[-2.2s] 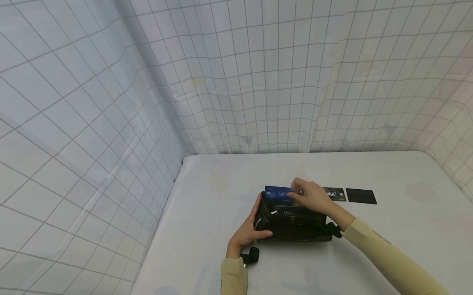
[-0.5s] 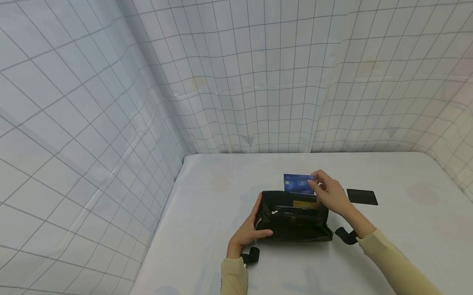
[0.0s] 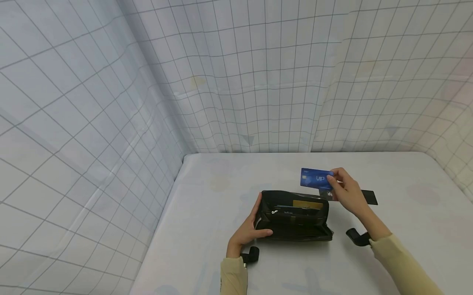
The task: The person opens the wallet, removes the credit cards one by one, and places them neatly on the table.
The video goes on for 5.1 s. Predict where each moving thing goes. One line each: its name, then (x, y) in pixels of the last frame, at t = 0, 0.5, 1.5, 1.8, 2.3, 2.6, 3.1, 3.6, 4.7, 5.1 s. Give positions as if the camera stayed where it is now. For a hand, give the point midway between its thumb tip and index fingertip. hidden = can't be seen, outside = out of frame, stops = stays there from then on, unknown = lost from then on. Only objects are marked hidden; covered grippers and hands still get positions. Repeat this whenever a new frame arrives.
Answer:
blue card: (316, 179) (334, 183) (342, 206) (342, 207) (342, 208) (343, 208) (342, 208) (340, 209) stops
right hand: (319, 177) (336, 181) (342, 203) (343, 204) (342, 206) (342, 206) (340, 206) (341, 206) (341, 211) (341, 211)

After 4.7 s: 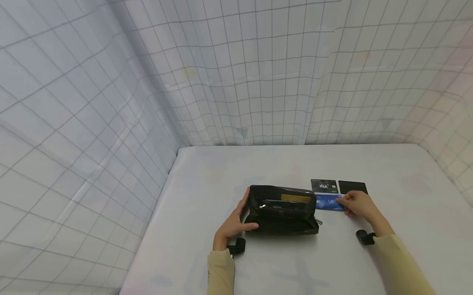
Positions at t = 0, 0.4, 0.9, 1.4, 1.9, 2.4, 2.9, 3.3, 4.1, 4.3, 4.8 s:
right hand: (332, 203) (332, 203) (332, 202) (332, 203) (332, 201) (332, 197) (305, 189) (292, 194) (296, 195) stops

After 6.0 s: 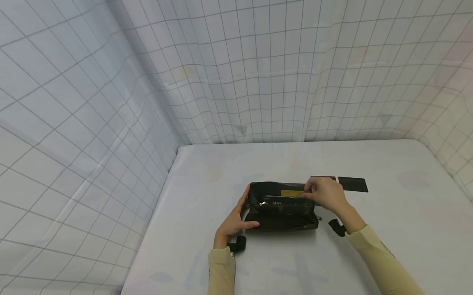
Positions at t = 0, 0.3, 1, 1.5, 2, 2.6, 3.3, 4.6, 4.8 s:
gold card: (295, 194) (295, 194) (295, 195) (295, 193) (295, 192) (295, 192) (296, 192) (303, 180) (308, 178)
right hand: (297, 195) (297, 194) (296, 196) (297, 191) (298, 193) (299, 193) (300, 191) (305, 177) (310, 175)

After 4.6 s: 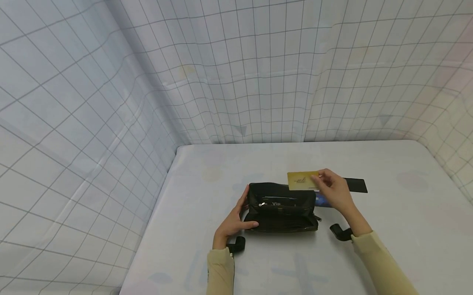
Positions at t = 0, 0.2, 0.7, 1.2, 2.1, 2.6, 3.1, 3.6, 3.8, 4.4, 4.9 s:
gold card: (303, 180) (307, 179) (324, 176) (344, 182) (355, 194) (358, 197) (357, 198) stops
right hand: (304, 177) (309, 175) (325, 173) (345, 181) (356, 189) (359, 192) (362, 195) (362, 198) (362, 200) (363, 200) (352, 192)

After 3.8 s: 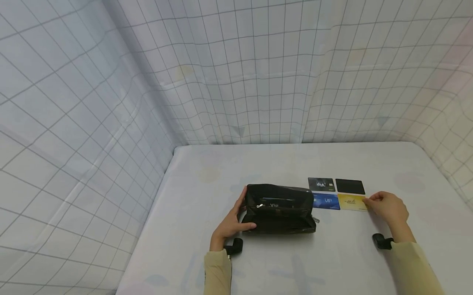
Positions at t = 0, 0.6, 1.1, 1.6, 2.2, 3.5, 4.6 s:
right hand: (360, 201) (361, 202) (350, 194) (290, 199) (272, 206) stops

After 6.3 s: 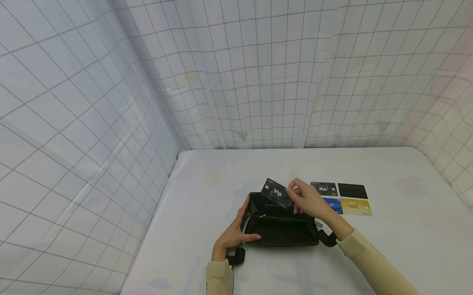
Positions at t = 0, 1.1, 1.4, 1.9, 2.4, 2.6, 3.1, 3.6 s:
black VIP card: (277, 193) (280, 190) (283, 189) (294, 188) (311, 188) (318, 189) (338, 199) (337, 218)
right hand: (279, 192) (283, 186) (286, 185) (298, 182) (314, 181) (322, 182) (341, 194) (338, 209)

